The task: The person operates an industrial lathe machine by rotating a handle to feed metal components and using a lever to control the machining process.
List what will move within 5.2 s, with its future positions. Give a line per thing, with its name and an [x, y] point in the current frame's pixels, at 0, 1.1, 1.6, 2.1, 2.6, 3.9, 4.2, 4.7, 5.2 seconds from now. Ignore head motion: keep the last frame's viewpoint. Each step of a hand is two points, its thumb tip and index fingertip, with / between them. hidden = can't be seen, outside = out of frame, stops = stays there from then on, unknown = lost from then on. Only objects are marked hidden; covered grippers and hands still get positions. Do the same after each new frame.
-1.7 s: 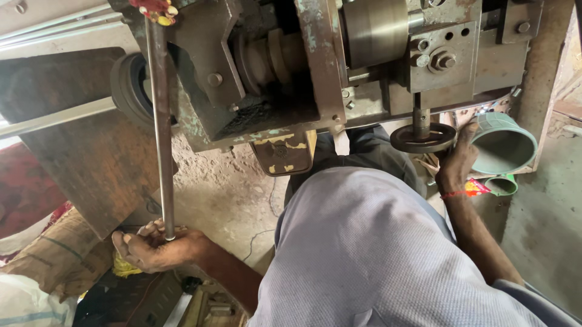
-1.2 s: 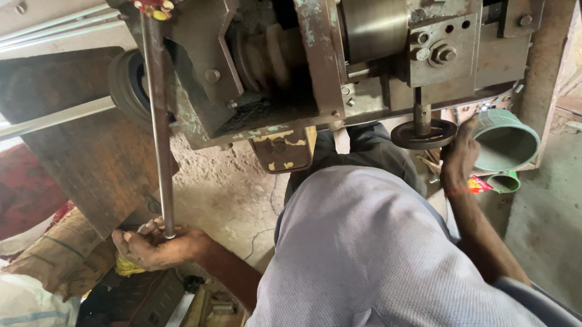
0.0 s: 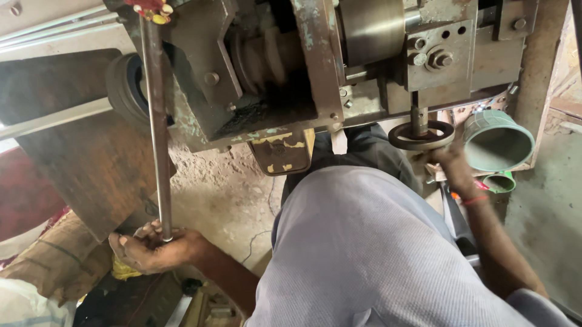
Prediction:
left hand: [150, 223]/[123, 238] [128, 244]/[123, 227] [124, 238]/[114, 228] [164, 221]/[135, 237] [123, 241]/[111, 229] [128, 240]/[115, 226] [123, 244]/[109, 231] [158, 226]/[134, 237] [122, 240]/[111, 226]
right hand: [423, 146]/[413, 143] [478, 117]/[445, 132] [408, 135]/[415, 134] [415, 152]/[415, 141] [419, 141]/[419, 130] [407, 146]/[416, 137] [437, 135]/[431, 128] [411, 145]/[407, 139] [398, 150]/[400, 148]

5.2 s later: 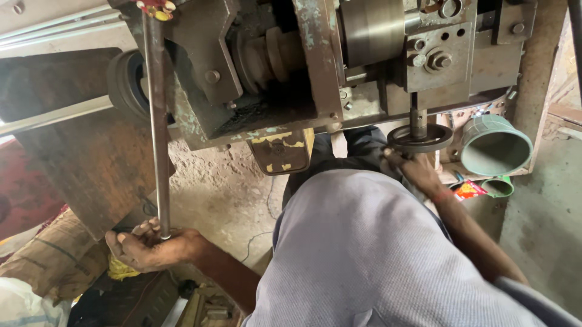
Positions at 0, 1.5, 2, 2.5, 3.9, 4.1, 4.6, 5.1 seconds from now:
left hand: [121, 241]/[110, 227] [147, 222]/[121, 236] [155, 222]/[123, 241] [120, 243]/[111, 228] [145, 224]/[123, 233] [128, 234]/[117, 227] [135, 236]/[116, 233] [143, 224]/[120, 236]
right hand: [398, 152]/[399, 149] [435, 143]/[436, 143] [406, 152]/[405, 141] [396, 148]/[396, 148] [405, 142]/[406, 137] [422, 154]/[410, 154] [404, 155]/[396, 151] [411, 146]/[401, 149]

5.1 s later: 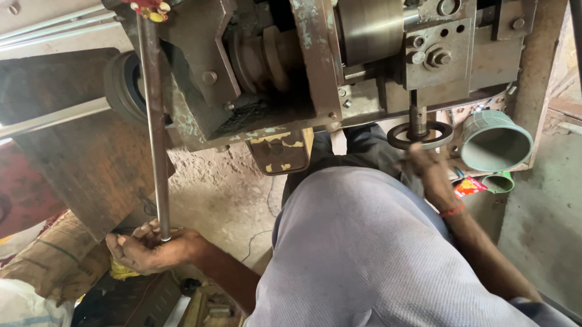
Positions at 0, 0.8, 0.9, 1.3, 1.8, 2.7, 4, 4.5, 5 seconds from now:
left hand: [143, 224]/[121, 237] [130, 245]/[122, 229] [136, 244]/[127, 231] [129, 243]/[121, 229] [145, 251]/[133, 239] [138, 237]/[122, 234] [136, 235]/[116, 233] [123, 246]/[111, 233] [124, 244]/[113, 229]
right hand: [412, 145]/[403, 148] [479, 119]/[440, 129] [481, 121]/[449, 140] [410, 141]/[411, 135] [413, 140]/[412, 133] [473, 130]/[439, 136] [435, 146]/[425, 148] [404, 153]/[402, 145] [402, 148]/[395, 150]

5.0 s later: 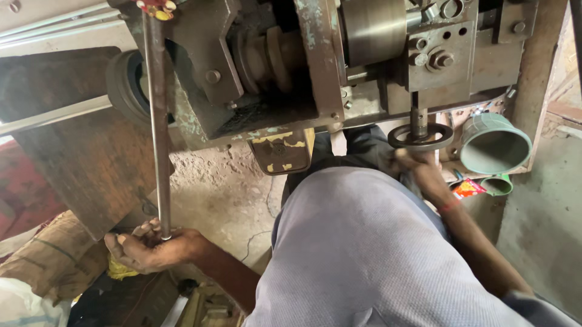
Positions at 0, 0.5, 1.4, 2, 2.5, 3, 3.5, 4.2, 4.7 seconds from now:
left hand: [124, 244]/[113, 229] [124, 243]/[116, 229] [128, 245]/[117, 232] [125, 242]/[115, 230] [131, 247]/[118, 235] [140, 231]/[119, 236] [126, 244]/[114, 232] [137, 246]/[121, 234] [137, 237]/[117, 235]
right hand: [402, 149]/[395, 150] [475, 125]/[441, 135] [428, 138]/[429, 135] [402, 151]/[399, 148] [401, 155]/[398, 147] [472, 123]/[441, 135] [472, 126]/[439, 146] [404, 158]/[399, 151] [419, 155]/[409, 150]

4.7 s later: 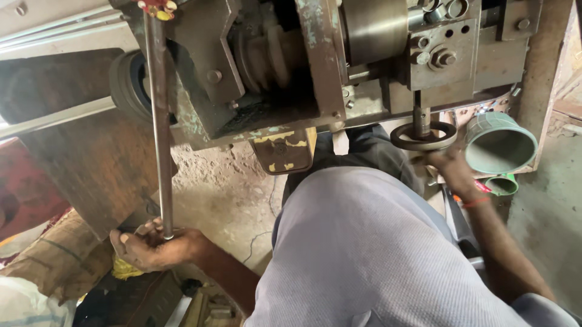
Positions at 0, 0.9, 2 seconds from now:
left hand: [137, 236]/[117, 233] [145, 226]/[125, 234] [126, 245]/[114, 228]
right hand: [420, 154]/[411, 149] [480, 127]/[448, 144] [397, 153]/[396, 152]

